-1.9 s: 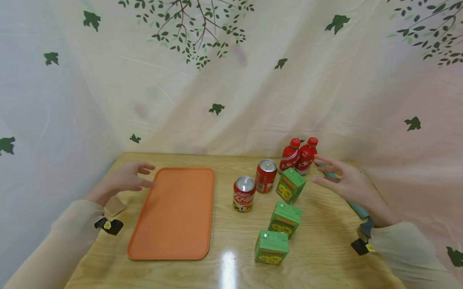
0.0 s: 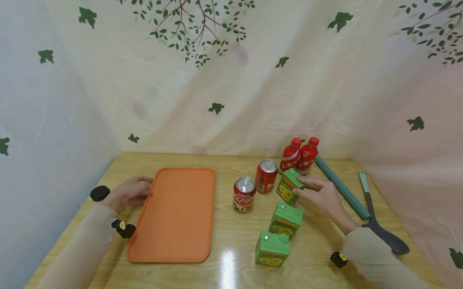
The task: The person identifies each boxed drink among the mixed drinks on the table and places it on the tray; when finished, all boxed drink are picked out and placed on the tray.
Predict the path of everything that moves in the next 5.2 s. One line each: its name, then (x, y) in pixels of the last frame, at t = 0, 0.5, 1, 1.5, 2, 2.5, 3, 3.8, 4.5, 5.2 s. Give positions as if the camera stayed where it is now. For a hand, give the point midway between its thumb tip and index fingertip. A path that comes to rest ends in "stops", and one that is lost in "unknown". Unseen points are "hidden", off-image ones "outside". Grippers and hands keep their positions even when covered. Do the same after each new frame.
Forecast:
green drink carton: (290, 187) (290, 187) (290, 186) (291, 186) (292, 182) (292, 182) (293, 164) (231, 149) (189, 153) (181, 166)
right hand: (296, 184) (296, 185) (296, 184) (298, 183) (300, 178) (300, 178) (299, 156) (240, 141) (194, 147) (183, 162)

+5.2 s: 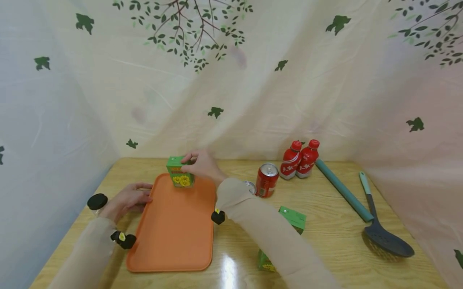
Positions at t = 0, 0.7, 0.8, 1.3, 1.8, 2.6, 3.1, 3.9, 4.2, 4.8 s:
right hand: (182, 167) (181, 174) (181, 174) (182, 174) (182, 174) (190, 165) (215, 156) (284, 179) (300, 193) (309, 215)

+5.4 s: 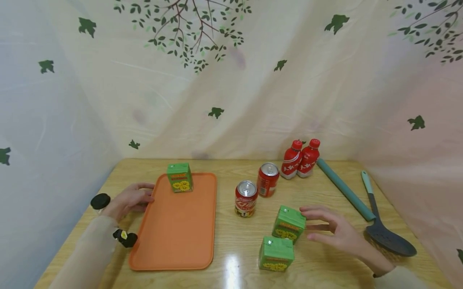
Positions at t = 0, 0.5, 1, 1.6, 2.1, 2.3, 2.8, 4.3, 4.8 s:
green drink carton: (289, 223) (289, 223) (287, 224) (287, 224) (287, 224) (287, 224) (287, 222) (250, 175) (219, 171)
right hand: (306, 225) (304, 228) (299, 226) (296, 227) (296, 225) (296, 226) (296, 223) (259, 172) (227, 165)

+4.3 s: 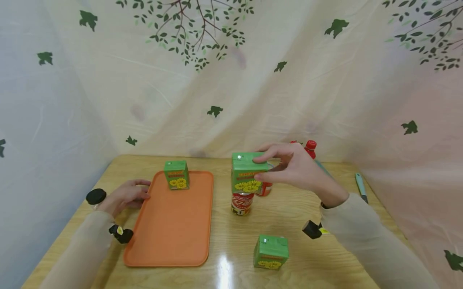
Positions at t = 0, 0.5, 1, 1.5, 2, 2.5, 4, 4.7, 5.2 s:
green drink carton: (249, 173) (218, 168) (194, 169) (180, 177) (176, 186) (175, 188) (180, 191) stops
right hand: (257, 171) (226, 163) (196, 158) (180, 168) (175, 179) (174, 185) (181, 188) (181, 189) (189, 183)

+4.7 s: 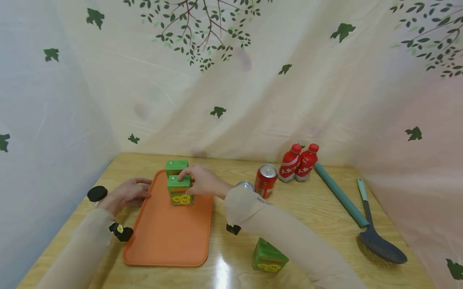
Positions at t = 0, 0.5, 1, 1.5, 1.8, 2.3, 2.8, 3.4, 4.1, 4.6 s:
green drink carton: (269, 258) (269, 258) (269, 258) (269, 258) (269, 258) (269, 258) (270, 256) (270, 256) (270, 256) (261, 242)
right hand: (183, 189) (191, 183) (248, 194) (278, 239) (283, 249) (281, 254) (276, 255) (276, 254) (275, 254) (267, 242)

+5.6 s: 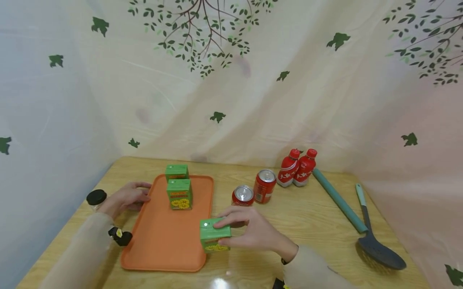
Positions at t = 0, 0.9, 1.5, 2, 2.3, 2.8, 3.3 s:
green drink carton: (215, 235) (192, 221) (180, 219) (176, 221) (175, 219) (171, 225) (171, 225)
right hand: (218, 235) (194, 220) (180, 217) (175, 219) (174, 218) (173, 222) (173, 222)

